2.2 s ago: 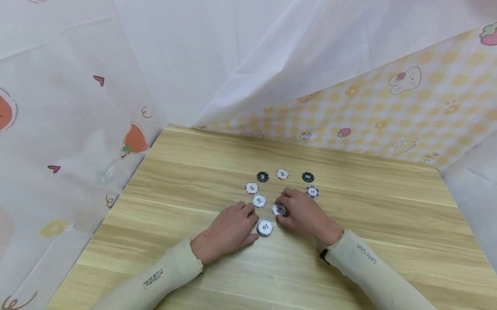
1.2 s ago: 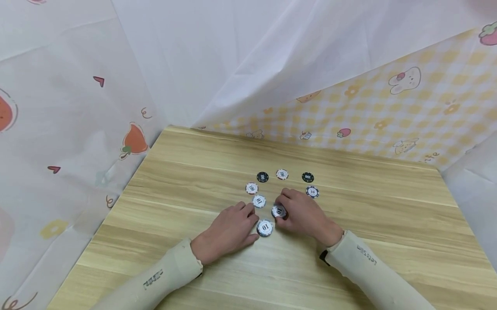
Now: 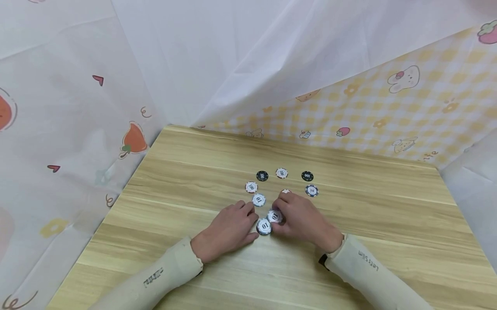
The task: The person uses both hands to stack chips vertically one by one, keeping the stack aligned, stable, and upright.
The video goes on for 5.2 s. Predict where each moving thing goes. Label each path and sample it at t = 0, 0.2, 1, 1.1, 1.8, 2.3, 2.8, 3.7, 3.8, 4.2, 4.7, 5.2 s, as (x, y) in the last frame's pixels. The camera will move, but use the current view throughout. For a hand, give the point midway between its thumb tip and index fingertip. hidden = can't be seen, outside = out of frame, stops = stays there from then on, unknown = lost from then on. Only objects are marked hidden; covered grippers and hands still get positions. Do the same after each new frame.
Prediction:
white and blue 10 poker chip: (274, 217) (272, 219) (265, 225) stops
right hand: (270, 218) (268, 220) (262, 227) (262, 227) (261, 229) (266, 230) stops

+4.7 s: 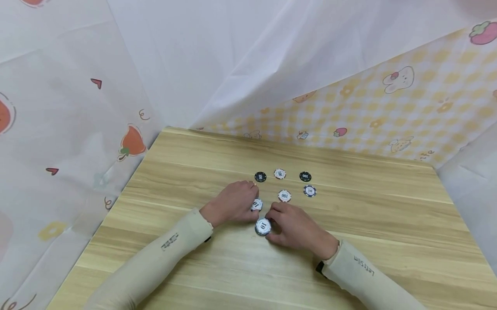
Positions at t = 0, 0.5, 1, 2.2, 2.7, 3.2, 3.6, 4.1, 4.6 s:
white and light blue 10 poker chip: (256, 205) (255, 207) (255, 210) (263, 224) stops
left hand: (252, 206) (252, 208) (252, 213) (259, 226) (260, 226) (260, 225) (254, 212) (250, 197) (248, 187)

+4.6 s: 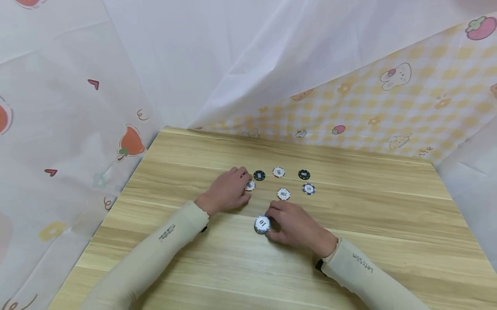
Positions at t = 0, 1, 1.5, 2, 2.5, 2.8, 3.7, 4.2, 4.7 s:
white 100 poker chip: (249, 185) (248, 188) (246, 190) (247, 195) (248, 201) (250, 204) (255, 210) (258, 217) (261, 221)
left hand: (247, 186) (245, 190) (243, 193) (245, 198) (246, 203) (248, 205) (254, 213) (257, 219) (260, 223)

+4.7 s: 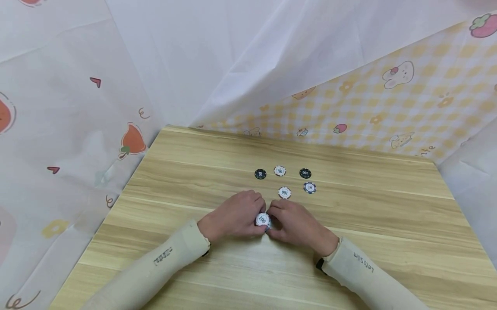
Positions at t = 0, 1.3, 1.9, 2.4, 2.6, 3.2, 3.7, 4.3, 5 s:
white 100 poker chip: (284, 193) (284, 193) (284, 193) (285, 192) (285, 191) (286, 192) (288, 195) (288, 200) (284, 205)
left hand: (261, 221) (251, 225) stops
right hand: (264, 225) (271, 217) (281, 199) (282, 195) (282, 194) (284, 194) (286, 197) (285, 204) (281, 208)

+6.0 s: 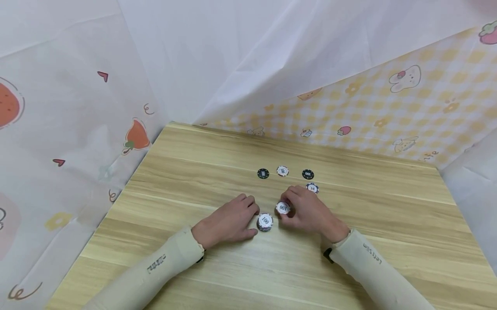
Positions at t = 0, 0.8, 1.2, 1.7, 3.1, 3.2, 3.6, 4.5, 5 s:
white 100 poker chip: (283, 208) (271, 216) (268, 219) stops
right hand: (279, 210) (268, 219) (264, 221) (262, 222) (290, 200) (294, 197) (307, 190) stops

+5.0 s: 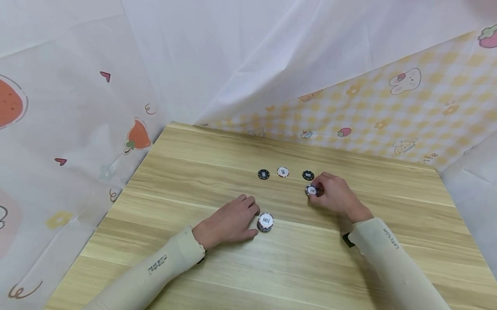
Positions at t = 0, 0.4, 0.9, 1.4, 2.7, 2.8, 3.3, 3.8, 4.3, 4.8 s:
dark blue rimmed poker chip: (311, 190) (309, 193) (306, 195) (302, 198) (295, 204) (295, 205) (291, 208) (288, 211) (285, 212) (281, 213)
right hand: (311, 193) (308, 195) (305, 197) (301, 200) (293, 207) (292, 208) (289, 211) (286, 212) (283, 214) (279, 215)

